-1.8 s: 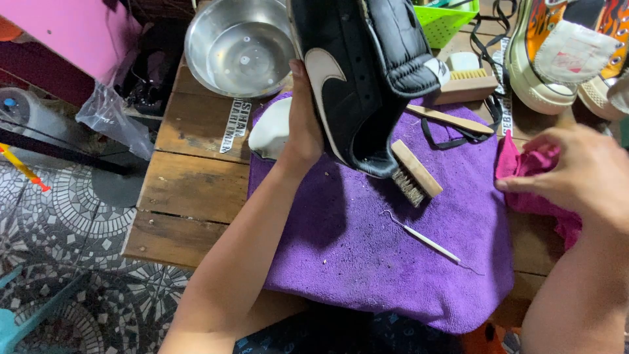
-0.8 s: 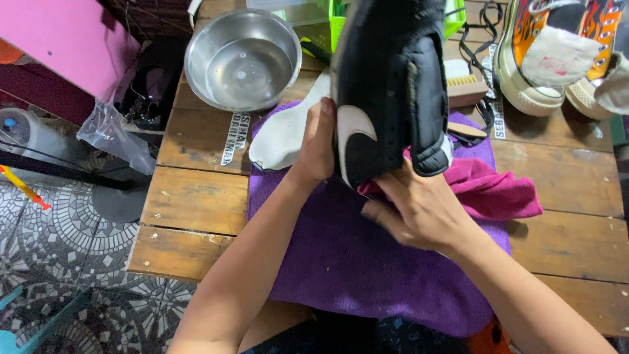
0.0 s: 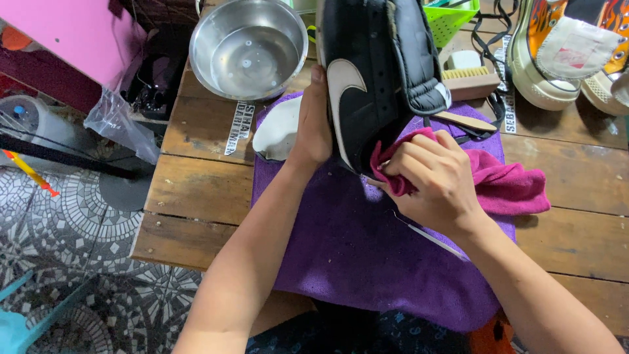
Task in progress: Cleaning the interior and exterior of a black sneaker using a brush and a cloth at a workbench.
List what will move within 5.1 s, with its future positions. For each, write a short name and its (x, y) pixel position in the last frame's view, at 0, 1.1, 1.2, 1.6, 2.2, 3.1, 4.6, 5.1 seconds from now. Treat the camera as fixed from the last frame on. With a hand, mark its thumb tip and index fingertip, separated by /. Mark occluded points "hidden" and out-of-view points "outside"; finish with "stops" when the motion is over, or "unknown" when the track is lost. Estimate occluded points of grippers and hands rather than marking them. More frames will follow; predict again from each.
black sneaker with white swoosh: (375, 74) (387, 62) (389, 67) (376, 71) (377, 59) (393, 64) (329, 79) (387, 75)
pink cloth: (472, 177) (467, 177) (466, 177) (459, 157) (468, 171) (465, 177) (526, 148) (526, 148)
left hand: (315, 70)/(362, 92) (332, 78)/(346, 105) (332, 70)/(340, 104) (324, 62)/(356, 54) (345, 47)/(361, 57) (335, 78)/(357, 76) (309, 107)/(299, 72) (324, 87)/(338, 110)
right hand: (378, 172)/(390, 177) (370, 172)/(392, 178) (366, 171)/(400, 179) (427, 145)/(409, 133) (359, 192)/(385, 176) (367, 194)/(384, 183) (410, 177)/(422, 184) (401, 179)/(409, 173)

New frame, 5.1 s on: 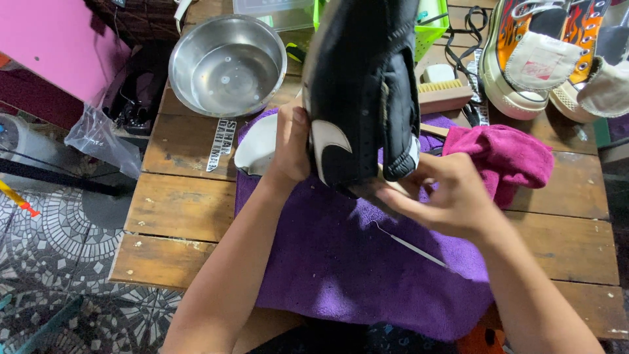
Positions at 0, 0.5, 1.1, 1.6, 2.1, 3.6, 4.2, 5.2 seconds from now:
black sneaker with white swoosh: (362, 93) (372, 97) (375, 101) (389, 99) (394, 100) (366, 97) (365, 102) (354, 101)
wooden brush with dark bristles: (381, 190) (372, 196) (384, 189) (414, 181) (390, 193) (375, 180) (394, 158) (366, 199)
left hand: (300, 107)/(317, 127) (311, 108)/(340, 124) (343, 141)/(352, 104) (354, 141)/(356, 105) (358, 145)/(355, 109) (343, 93)/(316, 124) (326, 82)/(330, 118) (307, 119)/(334, 106)
right hand: (381, 193)/(389, 187) (372, 187)/(373, 178) (384, 168)/(385, 165) (416, 151)/(411, 157) (394, 163)/(388, 167) (366, 194)/(375, 172) (379, 169)/(417, 173) (375, 191)/(386, 196)

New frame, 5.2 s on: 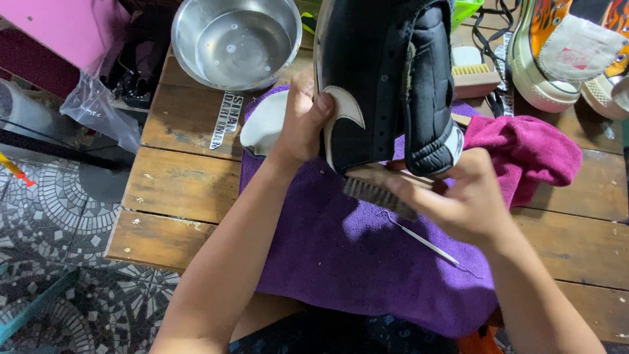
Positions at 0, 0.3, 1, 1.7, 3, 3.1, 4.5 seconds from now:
black sneaker with white swoosh: (381, 79) (380, 75) (400, 84) (403, 82) (399, 75) (402, 73) (410, 78)
wooden brush with dark bristles: (383, 189) (382, 172) (388, 186) (388, 184) (397, 158) (387, 166) (404, 158)
left hand: (329, 96)/(356, 84) (317, 91)/(353, 83) (339, 93)/(365, 96) (337, 82)/(348, 104) (346, 60)/(355, 89) (348, 62)/(357, 88) (356, 63)/(356, 94)
right hand: (394, 181)/(405, 186) (388, 167)/(407, 170) (388, 178)/(388, 166) (386, 172)/(386, 167) (414, 140)/(415, 147) (392, 147)/(381, 151) (388, 161)/(403, 148)

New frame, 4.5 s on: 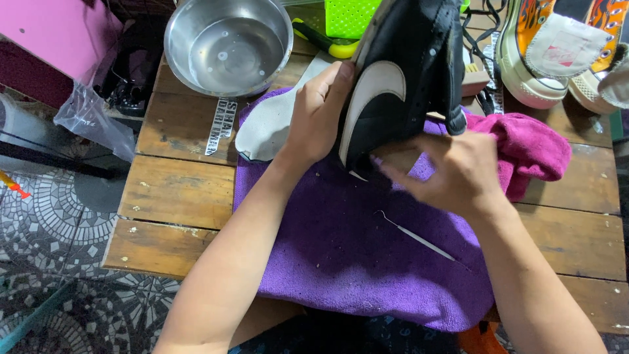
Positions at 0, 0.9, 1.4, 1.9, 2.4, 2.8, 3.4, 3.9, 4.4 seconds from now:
black sneaker with white swoosh: (401, 79) (385, 99) (384, 98) (383, 103) (383, 103) (386, 108) (385, 106) (387, 109) (377, 66)
wooden brush with dark bristles: (398, 157) (414, 144) (381, 161) (396, 156) (371, 172) (370, 180) (406, 148) (357, 186) (412, 190)
left hand: (348, 65)/(349, 96) (350, 73)/(319, 116) (347, 71)/(320, 116) (351, 74)/(324, 118) (355, 72)/(346, 109) (356, 75)/(347, 119) (356, 73)/(346, 106) (357, 76)/(339, 130) (314, 52)/(317, 90)
right hand: (382, 161)/(397, 148) (397, 148)/(428, 137) (375, 183)/(395, 163) (383, 155)/(409, 157) (375, 189)/(385, 162) (367, 203)/(374, 177) (390, 147)/(415, 135) (349, 194)/(353, 178) (414, 173)/(427, 185)

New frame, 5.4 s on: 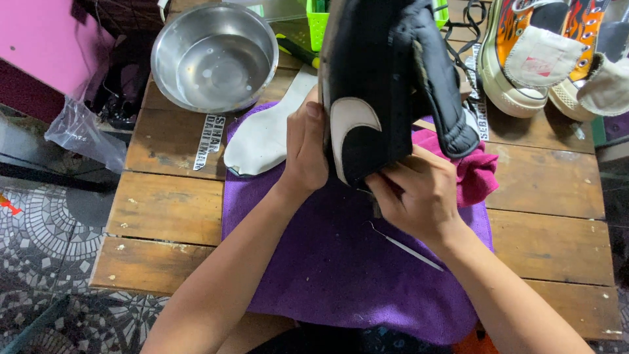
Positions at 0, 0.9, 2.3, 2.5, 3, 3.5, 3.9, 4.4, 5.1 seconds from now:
black sneaker with white swoosh: (383, 88) (353, 85) (376, 91) (366, 98) (381, 109) (389, 109) (369, 111) (378, 117) (365, 112)
pink cloth: (467, 172) (429, 170) (396, 169) (414, 149) (389, 162) (387, 156) (385, 152) (387, 180) (468, 169)
left hand: (306, 97)/(343, 121) (282, 90)/(334, 89) (317, 79)/(342, 112) (310, 76)/(334, 87) (336, 84)/(357, 127) (341, 87)/(361, 120) (326, 77)/(355, 122) (333, 89)/(363, 119) (315, 85)/(361, 86)
right hand: (372, 168)/(384, 187) (343, 192)/(371, 183) (398, 171)/(406, 184) (443, 131)/(441, 114) (398, 159)/(387, 157) (383, 158)/(399, 161) (392, 157)/(389, 159) (391, 182)/(383, 169) (484, 112)/(521, 152)

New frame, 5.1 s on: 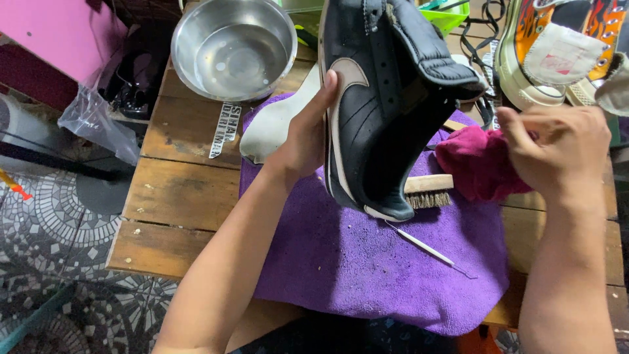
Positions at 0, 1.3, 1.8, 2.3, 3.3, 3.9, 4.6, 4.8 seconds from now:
black sneaker with white swoosh: (381, 103) (366, 143) (369, 155) (374, 158) (359, 154) (367, 146) (367, 149) (360, 148)
pink cloth: (482, 162) (473, 128) stops
wooden block brush with yellow bristles: hidden (464, 79) (420, 103) (479, 77) (388, 128) (433, 70) (457, 57) (418, 121)
left hand: (334, 75)/(378, 77) (364, 100)/(337, 133) (370, 102)/(347, 146) (358, 139)/(379, 106) (359, 104)/(344, 146) (378, 137)/(353, 131) (375, 151)/(349, 133) (377, 153)/(351, 134)
right hand: (499, 107)/(535, 148) (450, 120)/(503, 59) (402, 134)/(433, 87) (481, 104)/(501, 57) (393, 161)/(394, 113) (419, 101)/(447, 60) (440, 84)/(468, 42) (425, 158)/(427, 101)

